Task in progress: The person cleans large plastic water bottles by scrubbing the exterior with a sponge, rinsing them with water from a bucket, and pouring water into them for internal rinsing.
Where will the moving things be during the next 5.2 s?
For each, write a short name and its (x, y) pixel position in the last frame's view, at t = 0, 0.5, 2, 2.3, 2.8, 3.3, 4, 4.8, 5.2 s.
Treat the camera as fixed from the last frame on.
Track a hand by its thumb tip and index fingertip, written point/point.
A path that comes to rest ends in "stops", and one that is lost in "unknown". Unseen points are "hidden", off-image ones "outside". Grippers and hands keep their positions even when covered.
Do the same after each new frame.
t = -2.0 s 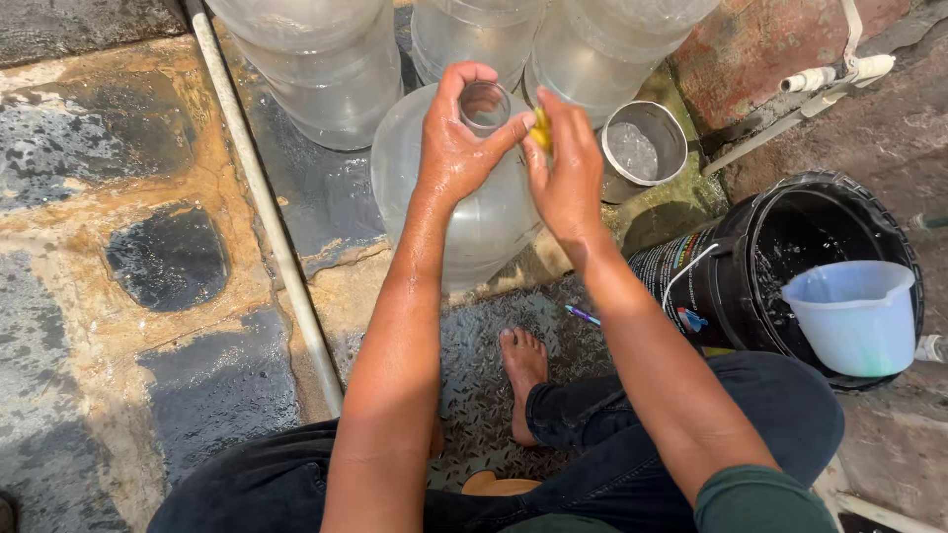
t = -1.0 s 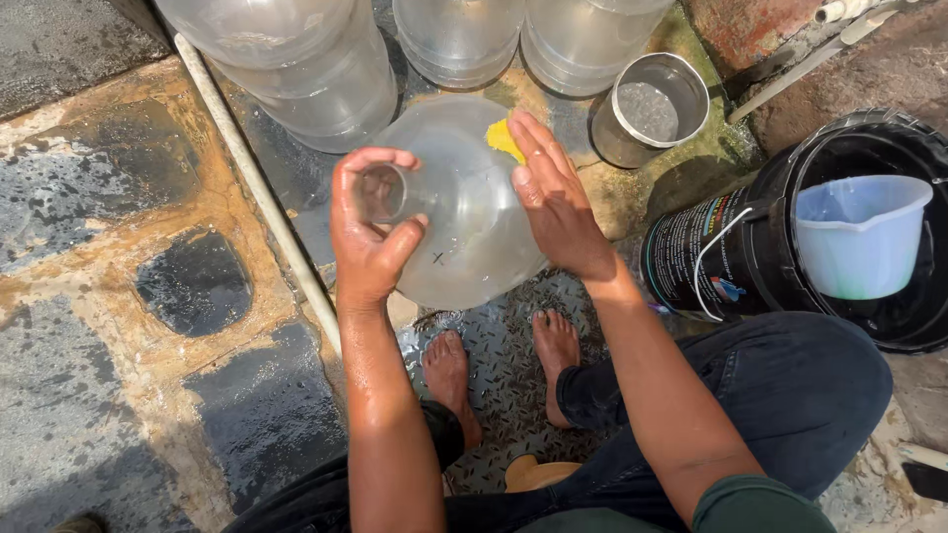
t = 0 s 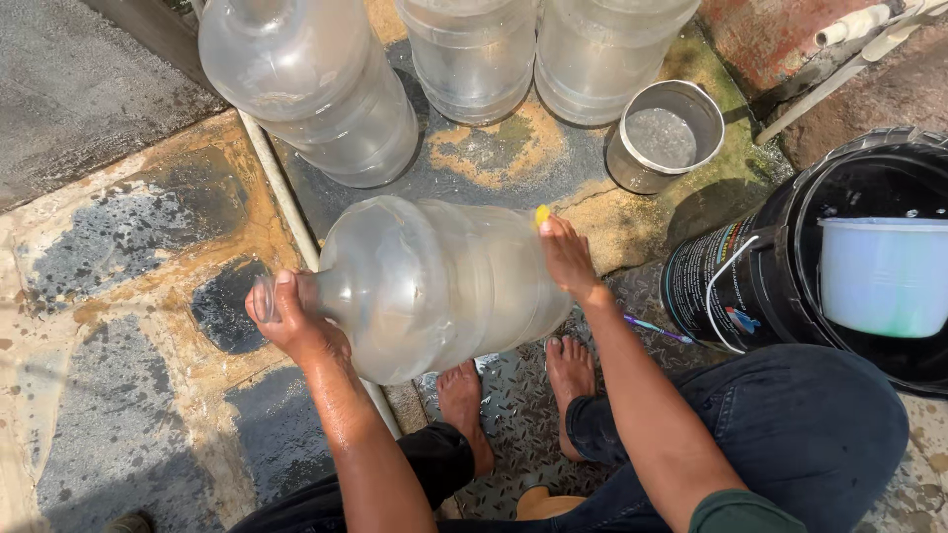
large clear plastic water bottle: (437, 286) (472, 231) (528, 207) (437, 237) (447, 279) (451, 282) (487, 241) (455, 237) (443, 227)
yellow sponge: (542, 218) (517, 192) (586, 122) (533, 190) (552, 193) (555, 198) (478, 221) (546, 205) (365, 217)
left hand: (284, 274)/(261, 276) (495, 164)/(457, 153) (593, 217)/(600, 191) (334, 235)/(294, 235) (310, 303)/(275, 288) (272, 310)/(268, 306) (445, 229)/(428, 208) (579, 235)/(551, 189) (407, 211)/(365, 189)
right hand: (526, 218)/(516, 187) (493, 260)/(506, 201) (581, 125)/(567, 98) (541, 198)/(533, 176) (544, 195)/(544, 187) (531, 199)/(539, 187) (490, 227)/(506, 187) (539, 282)/(578, 259) (527, 307)/(561, 281)

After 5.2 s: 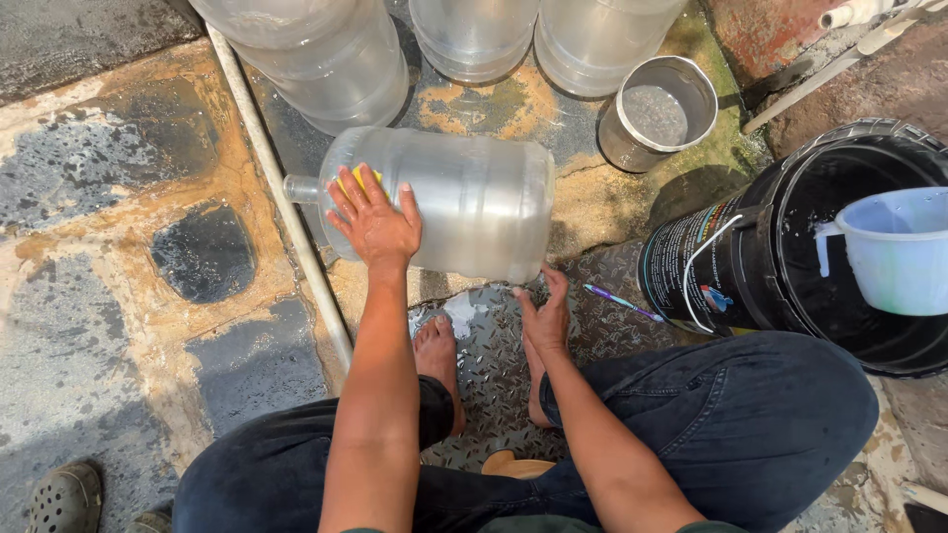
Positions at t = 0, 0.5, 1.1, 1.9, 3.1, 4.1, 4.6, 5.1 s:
large clear plastic water bottle: (436, 201) (437, 202) (430, 193) (433, 192) (427, 197) (413, 207) (411, 221) (443, 216)
yellow sponge: (357, 184) (545, 175) (546, 173) (546, 171) (544, 173) (531, 174) (521, 205) (465, 198)
left hand: (401, 181)/(359, 156) (569, 192)/(558, 163) (569, 220)/(566, 175) (522, 211)/(526, 163) (521, 216)/(529, 176) (429, 190)/(406, 161) (420, 202)/(411, 178) (503, 225)/(482, 190)
right hand: (513, 289)/(548, 265) (509, 287)/(544, 257) (500, 302)/(518, 273) (544, 187)/(542, 178) (551, 170)/(548, 169) (521, 194)/(517, 176) (516, 199)/(550, 180) (517, 166)/(564, 140)

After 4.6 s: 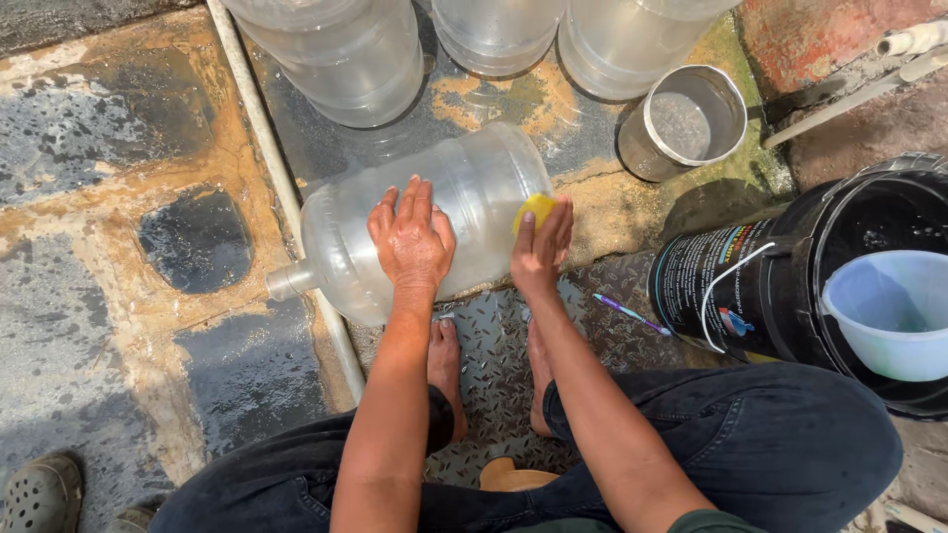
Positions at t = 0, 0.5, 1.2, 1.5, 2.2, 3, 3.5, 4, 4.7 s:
large clear plastic water bottle: (424, 222) (455, 218) (463, 243) (450, 246) (480, 186) (483, 184) (495, 182) (470, 203) (462, 224)
yellow sponge: (535, 213) (481, 203) (504, 190) hidden hidden (431, 157) (475, 189) (500, 186) (429, 181)
left hand: (435, 204)/(428, 177) (518, 235)/(499, 197) (555, 214)/(524, 181) (378, 207)/(329, 193) (388, 183)/(347, 166) (475, 173)/(479, 142) (531, 217)/(512, 172) (579, 201)/(547, 158) (507, 180)/(471, 146)
right hand: (531, 208)/(567, 191) (537, 175)/(585, 152) (551, 297)/(594, 264) (522, 310)/(568, 271) (545, 267)/(590, 228) (565, 242)/(612, 197) (576, 178)/(630, 158) (568, 271)/(594, 234) (567, 241)/(579, 209)

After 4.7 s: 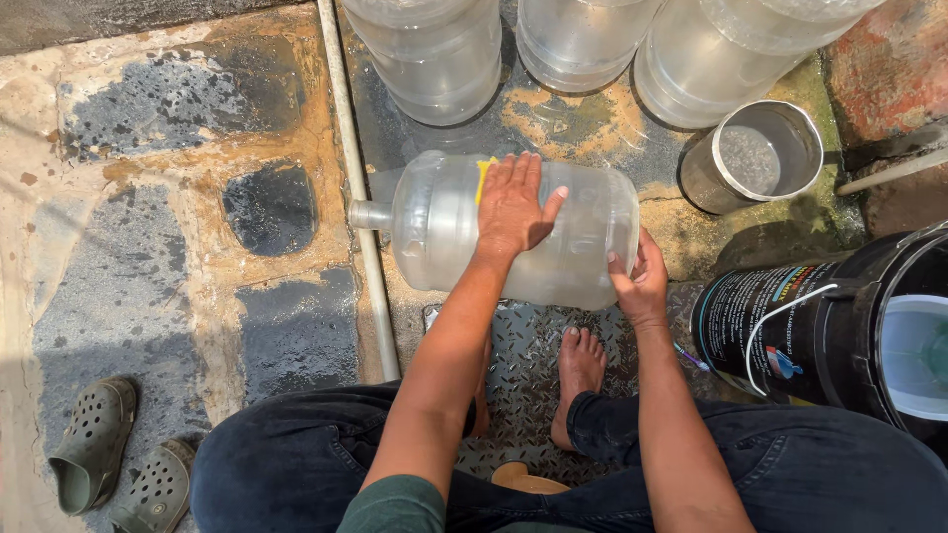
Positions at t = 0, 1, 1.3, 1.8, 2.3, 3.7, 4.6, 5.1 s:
large clear plastic water bottle: (511, 227) (519, 224) (527, 217) (526, 205) (538, 191) (524, 178) (517, 212) (524, 217)
yellow sponge: (487, 181) (544, 211) (537, 200) (527, 184) (464, 164) (429, 129) (437, 146) (572, 179)
light blue plastic mug: (915, 355) (915, 355) (915, 355) (915, 355) outside hidden (922, 362) (922, 362)
left hand: (563, 190)/(533, 154) (612, 244)/(592, 192) (466, 164)/(428, 142) (595, 213)/(582, 173) (527, 175)/(514, 135) (493, 137)/(472, 107) (509, 162)/(491, 137) (622, 221)/(611, 180)
right hand: (611, 259)/(628, 230) (583, 294)/(634, 256) (586, 285)/(618, 258) (588, 290)/(618, 267) outside unknown

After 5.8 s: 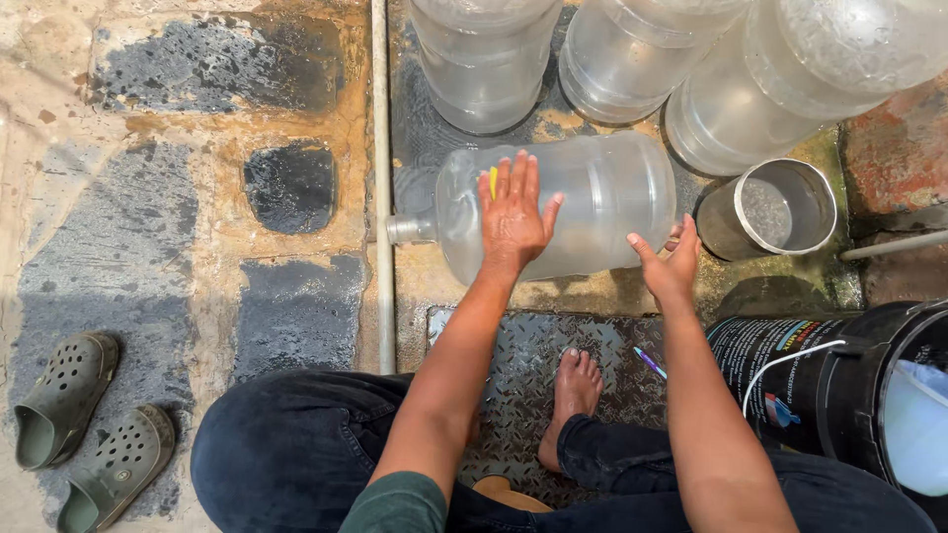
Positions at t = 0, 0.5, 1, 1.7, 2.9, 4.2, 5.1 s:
large clear plastic water bottle: (551, 207) (543, 213) (511, 228) (512, 256) (537, 240) (522, 249) (524, 265)
yellow sponge: (490, 182) (608, 212) (466, 173) (438, 187) (504, 222) hidden (627, 236)
left hand: (556, 199)/(529, 161) (651, 245)/(648, 203) (551, 177)/(518, 153) (515, 192)/(475, 169) (572, 254)/(548, 213) (628, 236)/(594, 196) (676, 291)/(661, 230)
right hand: (628, 241)/(682, 219) (613, 255)/(663, 226) (565, 311)/(621, 287) (559, 336)/(616, 307) (588, 324)/(639, 295) (578, 331)/(625, 318) (603, 318)/(634, 291)

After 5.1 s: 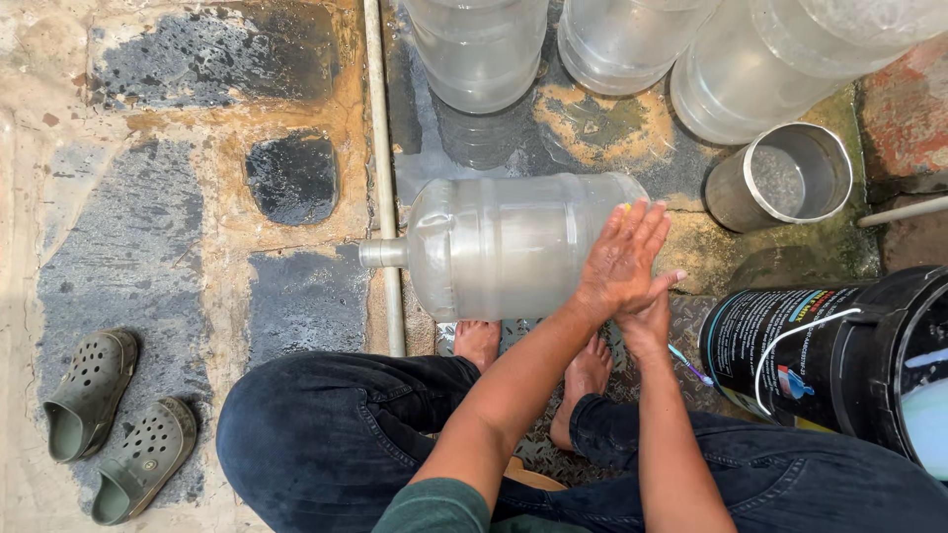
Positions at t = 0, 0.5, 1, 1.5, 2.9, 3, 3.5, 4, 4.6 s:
large clear plastic water bottle: (521, 246) (523, 239) (509, 236) (540, 241) (556, 236) (550, 242) (553, 238) (556, 239) (567, 222)
yellow sponge: (625, 212) (590, 202) (556, 193) (558, 228) (545, 217) (638, 186) (673, 221) (674, 231) (681, 236)
left hand: (677, 267)/(660, 205) (572, 189)/(529, 162) (597, 216)/(567, 175) (546, 203)/(526, 168) (430, 226)/(422, 225) (442, 218)/(425, 221) (492, 215)/(425, 194) (502, 228)/(444, 191) (517, 232)/(468, 195)
right hand: (603, 296)/(635, 268) (574, 321)/(625, 301) (566, 320)/(617, 305) (668, 256)/(686, 233) (535, 226)/(547, 182) (617, 187)/(641, 155) (678, 206)/(712, 197) (692, 216)/(704, 221) (700, 226)/(708, 222)

